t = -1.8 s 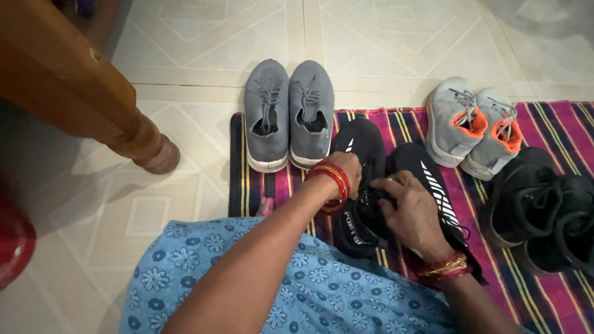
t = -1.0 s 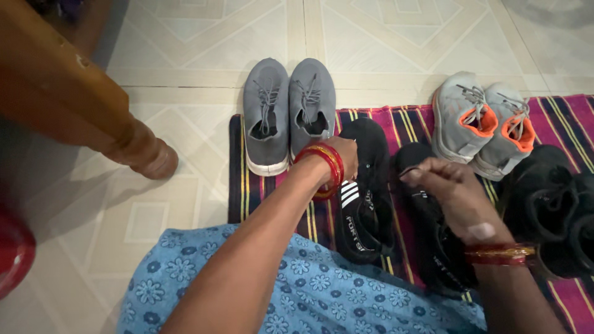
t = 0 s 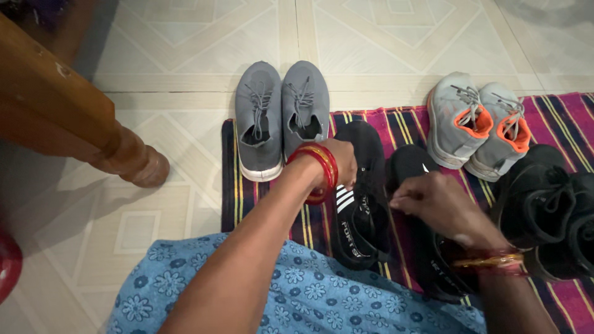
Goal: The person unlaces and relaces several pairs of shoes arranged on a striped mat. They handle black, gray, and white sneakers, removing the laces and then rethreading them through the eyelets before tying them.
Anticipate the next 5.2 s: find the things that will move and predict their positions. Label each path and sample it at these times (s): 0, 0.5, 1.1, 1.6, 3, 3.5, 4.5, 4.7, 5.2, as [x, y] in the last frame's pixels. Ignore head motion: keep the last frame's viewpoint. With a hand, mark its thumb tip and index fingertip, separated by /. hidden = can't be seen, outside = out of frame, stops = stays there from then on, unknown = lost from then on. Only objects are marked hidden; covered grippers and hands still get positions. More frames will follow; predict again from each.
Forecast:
left hand: [348, 183]/[347, 182] [365, 176]/[371, 174] [373, 177]/[379, 172] [382, 169]/[383, 168] [368, 185]/[371, 183] [379, 163]/[373, 177] [352, 172]/[339, 169] [348, 174]/[337, 168] [343, 169]/[335, 166]
right hand: [393, 203]/[397, 202] [394, 161]/[387, 166] [382, 174]/[379, 171] [377, 177]/[375, 174] [386, 188]/[387, 181] [378, 179]/[386, 180] [397, 192]/[401, 193] [397, 193]/[402, 194] [393, 192]/[398, 189]

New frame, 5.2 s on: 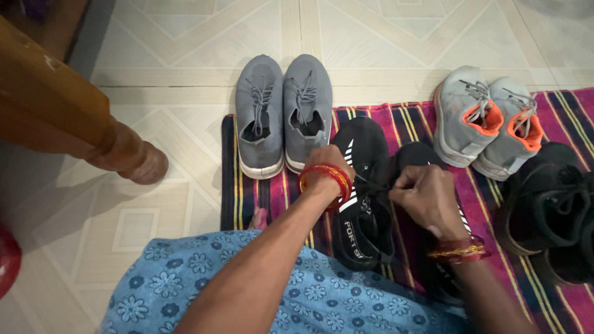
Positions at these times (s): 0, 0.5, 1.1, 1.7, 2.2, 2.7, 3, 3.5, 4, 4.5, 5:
black sneaker with white stripes: [362, 193] [359, 193] [354, 186] [355, 143] [343, 109] [318, 105] stops
black sneaker with white stripes: [432, 223] [432, 223] [434, 224] [413, 176] [391, 112] [364, 104] stops
light gray sneaker with orange lining: [465, 117] [465, 117] [465, 117] [465, 117] [465, 117] [465, 117] [465, 117] [466, 109] [460, 115] [411, 197] [391, 224]
light gray sneaker with orange lining: [510, 128] [510, 128] [510, 128] [510, 128] [510, 128] [510, 128] [510, 128] [510, 120] [501, 127] [463, 209] [448, 234]
left hand: [343, 170]/[335, 166] [355, 182]/[347, 186] [359, 254]/[362, 254] [374, 184]/[373, 184] [354, 136]/[351, 142] [336, 130]/[336, 137] [339, 126]/[336, 117] [471, 129]/[468, 120] [468, 139]/[471, 138] [409, 249]/[414, 241] [391, 206]/[387, 204]
right hand: [393, 193]/[399, 190] [490, 214]/[497, 210] [466, 265]/[468, 261] [441, 201]/[434, 192] [404, 139]/[402, 131] [376, 128]/[378, 120] [390, 127]/[392, 125] [491, 163]/[506, 138] [490, 144]/[503, 148] [454, 250]/[465, 254] [464, 218]/[461, 211]

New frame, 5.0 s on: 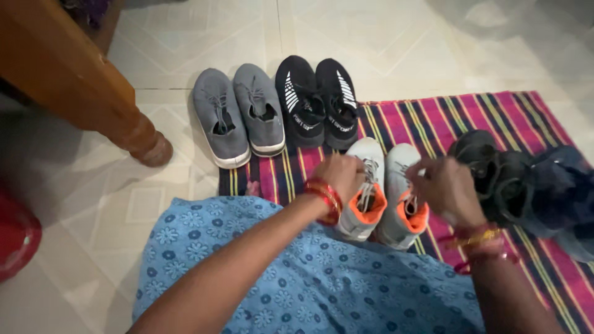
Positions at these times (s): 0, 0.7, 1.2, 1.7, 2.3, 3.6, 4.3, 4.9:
light gray sneaker with orange lining: [362, 190] [362, 189] [366, 182] [365, 189] [368, 186] [377, 198] stops
light gray sneaker with orange lining: [404, 197] [404, 197] [404, 197] [404, 197] [404, 197] [408, 202] [421, 204] [413, 206]
left hand: [361, 175]/[359, 175] [366, 180]/[374, 173] [370, 190]/[372, 180] [371, 185]/[369, 183] [370, 144]/[372, 145] [405, 196]/[407, 185] [411, 191]/[414, 186] [387, 154]/[378, 140]
right hand: [415, 178]/[414, 176] [385, 144]/[383, 152] [479, 78]/[474, 86] [379, 188]/[382, 184] [398, 172]/[395, 175] [422, 185]/[421, 191] [482, 169]/[485, 149] [422, 198]/[423, 196]

